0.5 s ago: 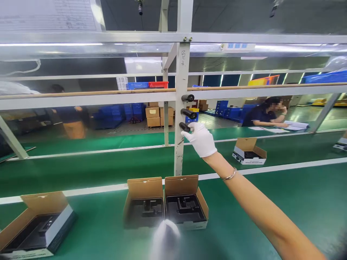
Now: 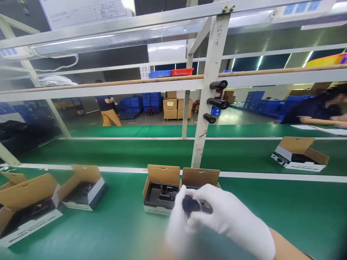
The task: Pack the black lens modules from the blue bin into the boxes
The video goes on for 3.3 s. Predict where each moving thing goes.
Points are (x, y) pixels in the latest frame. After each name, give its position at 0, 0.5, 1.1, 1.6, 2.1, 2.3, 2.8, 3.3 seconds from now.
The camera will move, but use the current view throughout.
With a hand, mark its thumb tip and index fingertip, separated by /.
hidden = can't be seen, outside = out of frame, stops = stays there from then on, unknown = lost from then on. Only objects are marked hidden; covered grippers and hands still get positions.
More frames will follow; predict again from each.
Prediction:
black lens module with cable: (194, 206) (198, 209) (212, 200) (209, 196) (206, 194) (200, 195) (204, 193) (206, 198)
left hand: (183, 187)/(195, 195) (187, 202)/(185, 188) (194, 239)/outside unknown
right hand: (200, 211)/(199, 207) (199, 218)/(194, 213) (220, 206)/(212, 188) (217, 197)/(213, 193) (212, 196)/(208, 193) (203, 206)/(193, 186) (211, 190)/(200, 179) (214, 204)/(211, 201)

